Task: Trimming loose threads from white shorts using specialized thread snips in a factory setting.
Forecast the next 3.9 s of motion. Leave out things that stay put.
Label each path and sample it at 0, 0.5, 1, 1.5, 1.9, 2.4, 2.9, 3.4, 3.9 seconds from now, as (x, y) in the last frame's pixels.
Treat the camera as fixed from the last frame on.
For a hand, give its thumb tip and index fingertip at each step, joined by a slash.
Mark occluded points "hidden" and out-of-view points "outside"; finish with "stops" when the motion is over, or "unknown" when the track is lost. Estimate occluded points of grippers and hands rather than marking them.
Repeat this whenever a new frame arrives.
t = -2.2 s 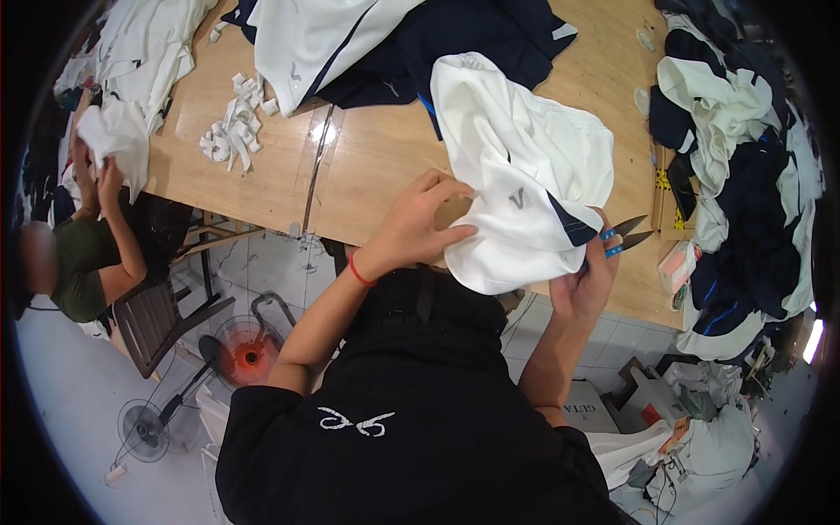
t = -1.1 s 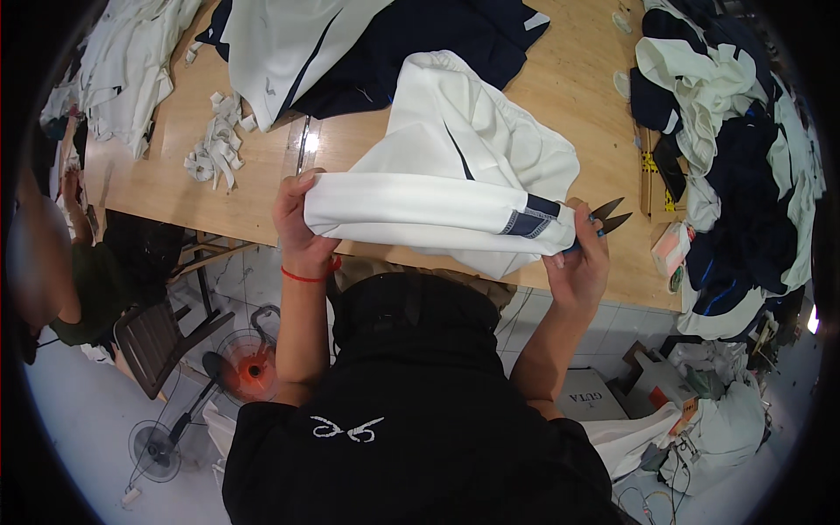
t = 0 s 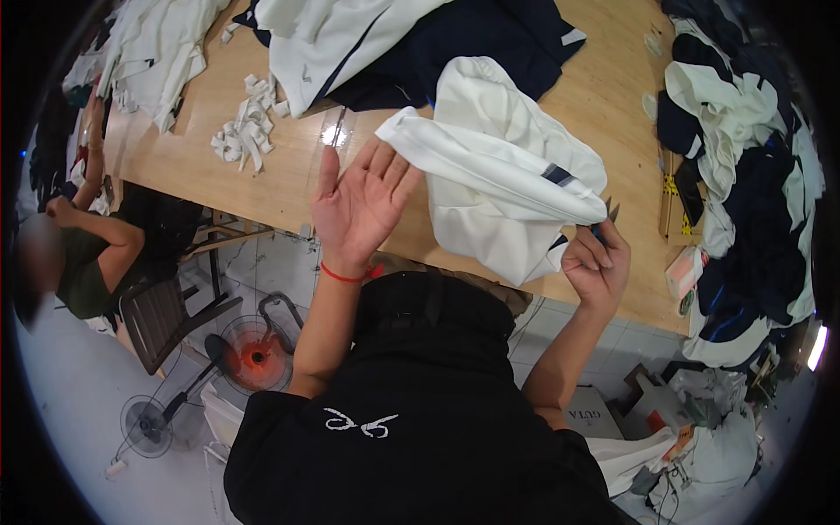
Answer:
white shorts with navy stripe: (505, 171) (509, 167) (517, 172) (509, 168) (512, 147) (510, 150) stops
blue thread snips: (605, 223) (622, 224) (636, 227) (605, 249) (527, 273) (548, 261) (541, 256) (528, 244) (550, 244)
left hand: (322, 148)/(393, 123) (341, 154)/(418, 129) (384, 194)/(457, 158) (454, 206)/(460, 157) (476, 219)/(477, 174) (491, 229)/(472, 157) (482, 224)/(458, 147) stops
right hand: (606, 213)/(601, 210) (624, 213)/(615, 208) (619, 211)/(612, 208) (569, 208)/(582, 187) (502, 217)/(510, 203) (524, 219)/(531, 217) (507, 241)/(540, 224) (498, 235)/(530, 224) (513, 228)/(541, 220)

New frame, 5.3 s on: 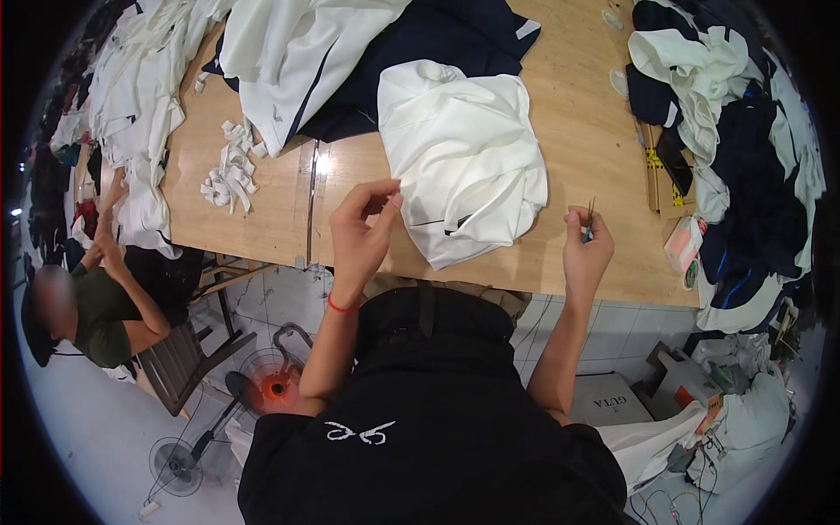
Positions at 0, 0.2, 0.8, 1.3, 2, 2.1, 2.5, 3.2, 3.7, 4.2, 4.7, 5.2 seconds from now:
white shorts with navy stripe: (462, 157) (460, 148) (461, 162) (449, 168) (445, 163) (448, 163) (451, 162) (449, 164) (442, 163) (439, 165) (442, 165) (536, 153)
blue thread snips: (589, 223) (542, 206) (578, 212) (593, 214) (583, 225) (575, 224) (580, 223) (583, 225) (590, 220) (609, 237) (606, 220) (650, 224)
left hand: (402, 199)/(403, 182) (466, 189)/(466, 177) (407, 216)/(406, 195) (318, 172)/(340, 166) (287, 175)/(341, 148) (288, 174)/(349, 143) (302, 170)/(349, 144) (317, 172)/(341, 155) (329, 174)/(320, 156) (334, 185)/(325, 154) (333, 162)/(361, 190) (357, 178)/(341, 149)
right hand: (572, 209)/(572, 206) (515, 191)/(520, 187) (561, 224)/(561, 203) (585, 209)/(588, 201) (577, 193)/(574, 177) (570, 190)/(565, 175) (573, 196)/(565, 177) (575, 199)/(563, 185) (553, 212)/(563, 193) (580, 221)/(586, 188) (587, 193)/(579, 213) (637, 196)/(642, 190)

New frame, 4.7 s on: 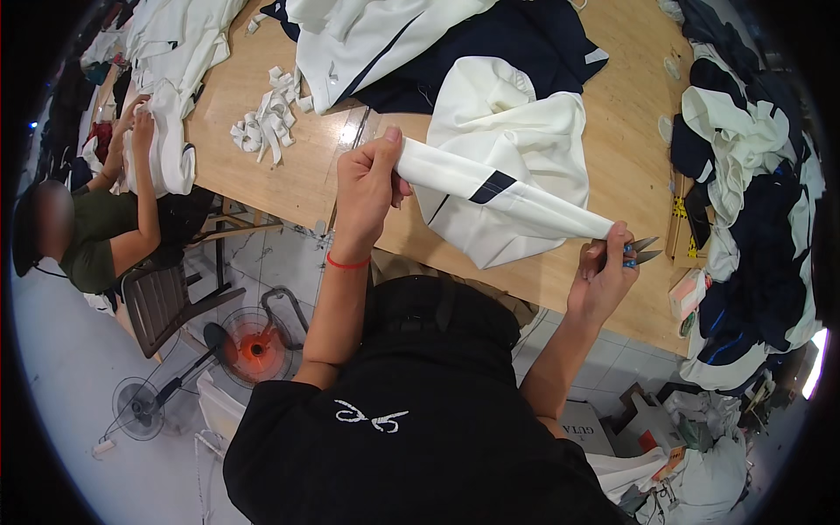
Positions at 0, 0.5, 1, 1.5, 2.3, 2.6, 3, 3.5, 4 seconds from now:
white shorts with navy stripe: (505, 164) (580, 175) (585, 200) (508, 199) (501, 196) (484, 192) (489, 187) (489, 199) (503, 208)
blue thread snips: (635, 255) (667, 267) (669, 289) (636, 257) (634, 242) stops
left hand: (394, 132)/(413, 168) (410, 154)/(399, 122) (528, 211)/(528, 204) (404, 148)/(399, 134) (421, 181)/(428, 167) (383, 184)/(369, 167) (396, 190)/(379, 170) (410, 179)/(422, 186) (414, 151)/(444, 143)
right hand: (625, 225)/(613, 242) (662, 239)/(667, 235) (652, 260)/(651, 260) (630, 250)/(640, 245) (514, 224)/(515, 213) (488, 238)/(486, 230) (454, 228)/(450, 211) (545, 224)/(556, 198) (615, 248)/(628, 221)

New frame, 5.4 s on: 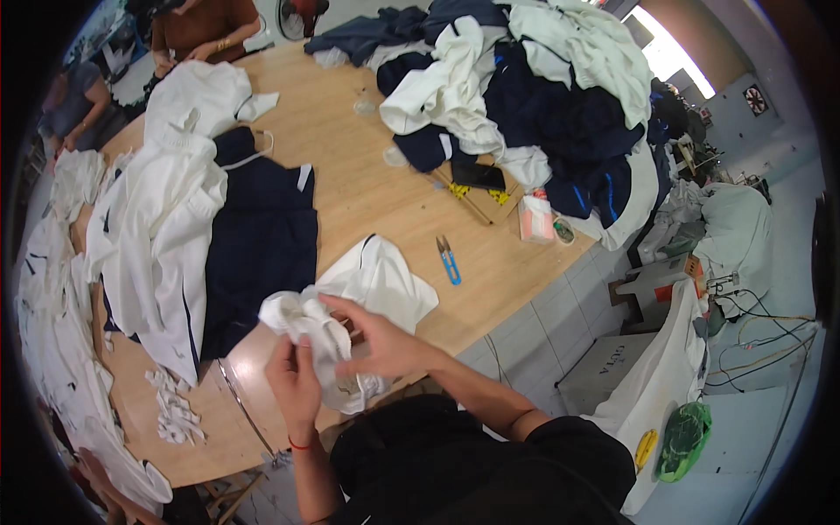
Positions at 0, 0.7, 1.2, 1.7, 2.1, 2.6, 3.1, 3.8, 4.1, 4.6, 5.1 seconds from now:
white shorts with navy stripe: (352, 315) hidden (719, 428) (641, 46) (553, 69) stops
white shorts with navy stripe: (155, 230) (155, 230) (155, 230) (155, 230) (155, 230) (155, 230) (155, 230) (148, 238) (151, 262) (283, 311) (305, 319)
left hand: (304, 340)/(312, 334) (364, 325)/(358, 310) (377, 337)/(375, 312) (377, 335)/(375, 312) (376, 336)/(373, 313) (374, 337)/(370, 313) (236, 327)/(202, 321) (150, 218)/(136, 223) (199, 217)/(199, 226) (384, 312)/(388, 310) (374, 312)/(366, 278)
right hand: (339, 357)/(326, 303) (783, 400)/(763, 450) (747, 447)/(709, 491) (634, 144)/(637, 143) (632, 159)/(636, 158) (565, 189)/(568, 171) (448, 277)/(466, 250) (443, 272)/(457, 246) (438, 274)/(454, 247) (441, 262)/(464, 241) (383, 288)/(385, 273)

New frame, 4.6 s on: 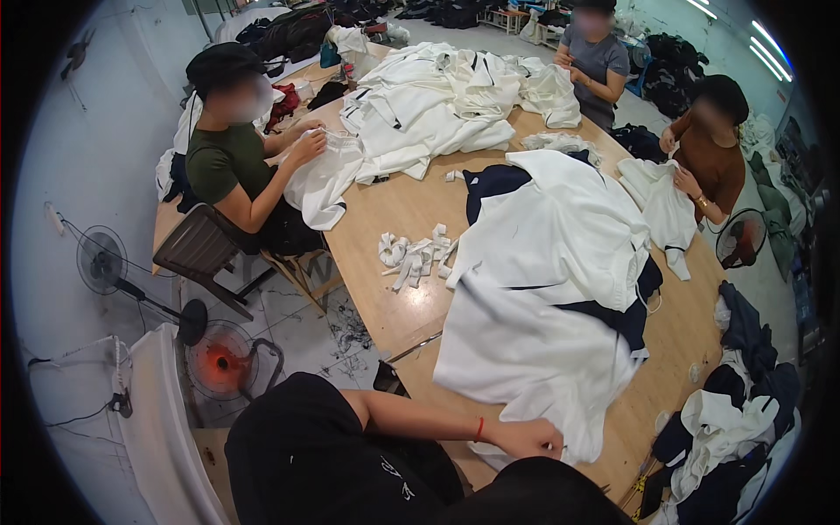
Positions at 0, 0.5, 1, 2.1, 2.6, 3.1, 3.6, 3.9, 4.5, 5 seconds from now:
white shorts with navy stripe: (532, 367) (526, 387) (520, 386) (527, 413) (532, 408) (530, 402) (523, 403) (526, 399) (523, 396) (597, 406)
left hand: (550, 460)/(551, 462) (559, 457)/(581, 440) (525, 420)/(539, 410) (499, 359)/(491, 367) (503, 370)/(533, 374) (515, 392)/(541, 384) (519, 420)/(538, 386) (516, 427)/(537, 387) (502, 393)/(515, 367) (591, 327)/(607, 309)
right hand: (582, 489)/(602, 502) (565, 452)/(574, 449) (574, 523)/(587, 507) (582, 506)/(579, 492) (576, 488)/(576, 467) (565, 488)/(569, 470) (546, 478)/(545, 471) (540, 470)/(549, 461) (522, 447)/(528, 441) (675, 474)/(690, 471)

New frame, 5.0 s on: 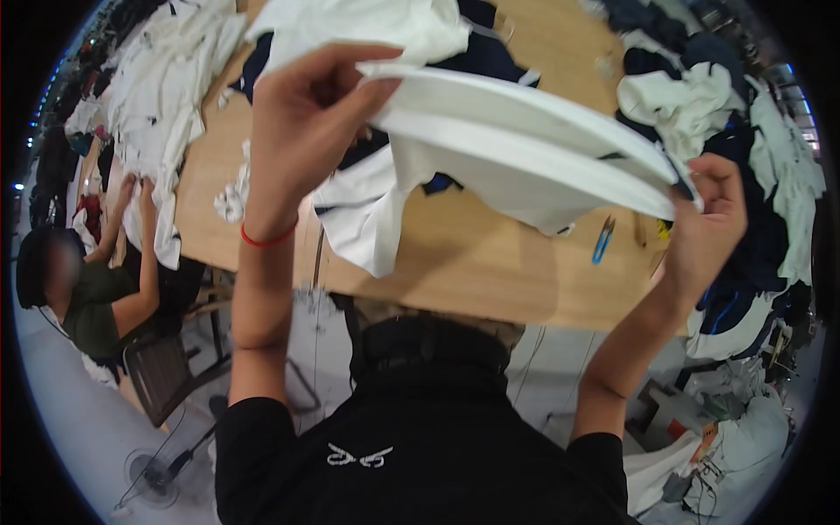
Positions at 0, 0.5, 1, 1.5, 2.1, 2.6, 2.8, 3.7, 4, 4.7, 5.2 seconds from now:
white shorts with navy stripe: (505, 157) (614, 81) (530, 182) (486, 194) (480, 181) (480, 177) (480, 177) (480, 176) (514, 182) (461, 206) (461, 206)
left hand: (391, 87)/(395, 55) outside (468, 139)/(481, 147) (469, 217)/(473, 215) (462, 225)/(466, 220) (446, 222)/(449, 216) (425, 212)/(427, 209) (462, 248)/(480, 243) (438, 200)/(428, 180) (362, 239)/(371, 215) (373, 274)/(366, 224)

